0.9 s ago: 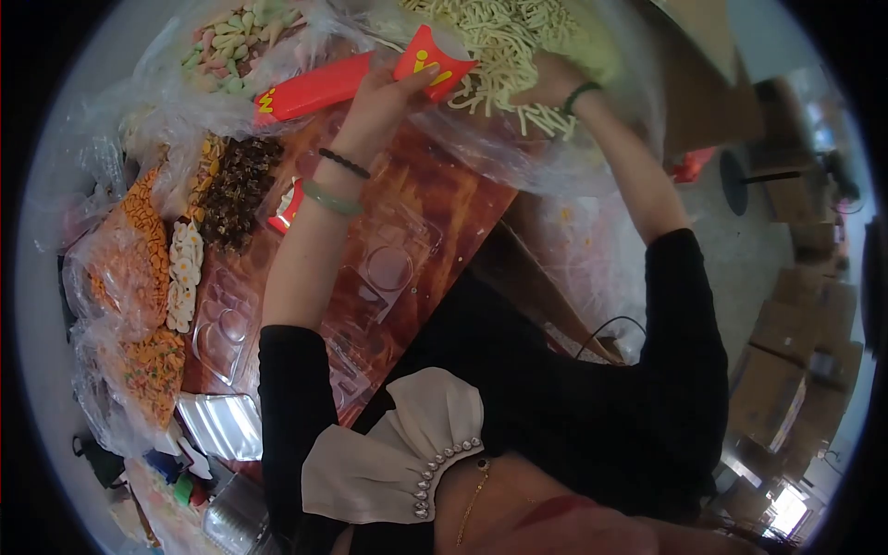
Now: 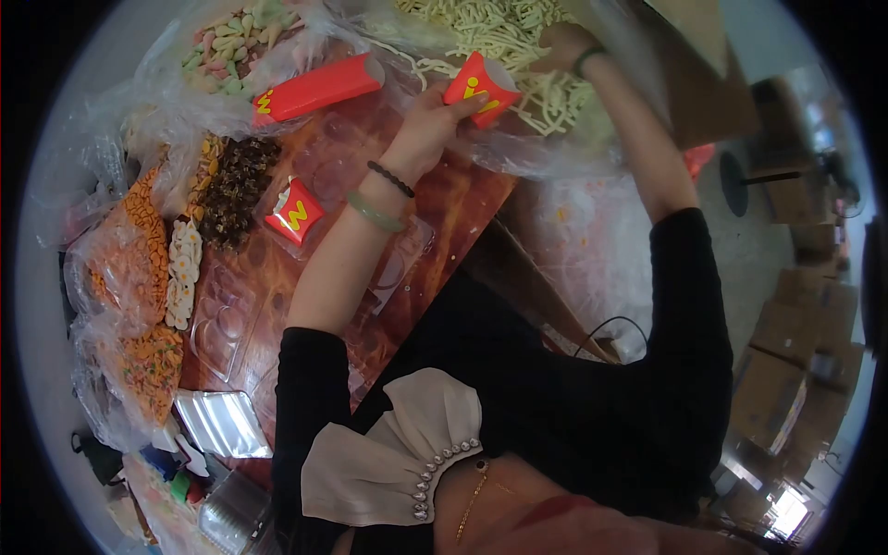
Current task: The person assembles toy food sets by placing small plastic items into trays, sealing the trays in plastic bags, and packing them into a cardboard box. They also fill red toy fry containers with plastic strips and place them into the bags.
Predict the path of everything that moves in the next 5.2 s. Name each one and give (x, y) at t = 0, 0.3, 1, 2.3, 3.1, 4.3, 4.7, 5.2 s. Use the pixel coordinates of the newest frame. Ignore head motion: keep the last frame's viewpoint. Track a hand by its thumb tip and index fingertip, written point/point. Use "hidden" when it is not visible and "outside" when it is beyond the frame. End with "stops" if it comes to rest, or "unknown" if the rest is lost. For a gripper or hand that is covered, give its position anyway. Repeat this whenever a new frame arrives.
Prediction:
red toy fry container: (481, 90) (489, 94) (490, 98) (476, 66) (461, 69) (428, 91) (440, 97) (443, 102)
bunch of pale yellow fry strips: hidden hidden hidden hidden (463, 39) hidden (439, 67) (436, 74)
left hand: (484, 94)/(483, 91) (491, 101)/(489, 92) (495, 101)/(488, 90) (489, 74)/(477, 61) (464, 72)/(469, 53) (448, 95)/(432, 72) (445, 101)/(436, 73) (455, 107)/(448, 79)
right hand: (537, 65)/(545, 40) (535, 76)/(544, 64) (525, 71)/(531, 56) (491, 58)/(487, 51) (502, 35)/(488, 34) (446, 76)/(437, 67) (457, 55)/(449, 39) (453, 75)/(448, 64)

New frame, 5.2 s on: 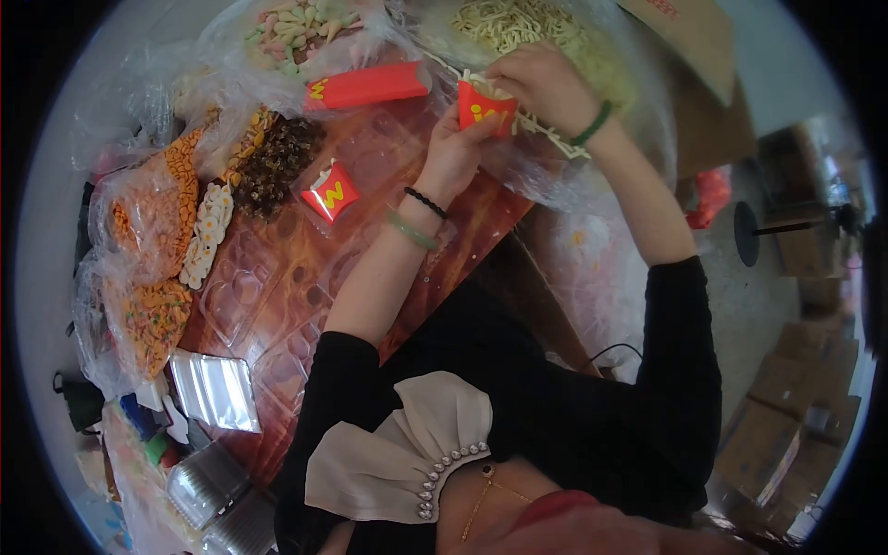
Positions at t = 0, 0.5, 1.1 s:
red toy fry container: (486, 111) (490, 121) (430, 157)
bunch of pale yellow fry strips: (483, 85) (495, 93) (415, 126)
left hand: (496, 116)/(492, 92) (497, 127)/(494, 104) (455, 161)/(441, 135)
right hand: (498, 88)/(495, 77) (502, 54)/(504, 41) (448, 145)/(428, 136)

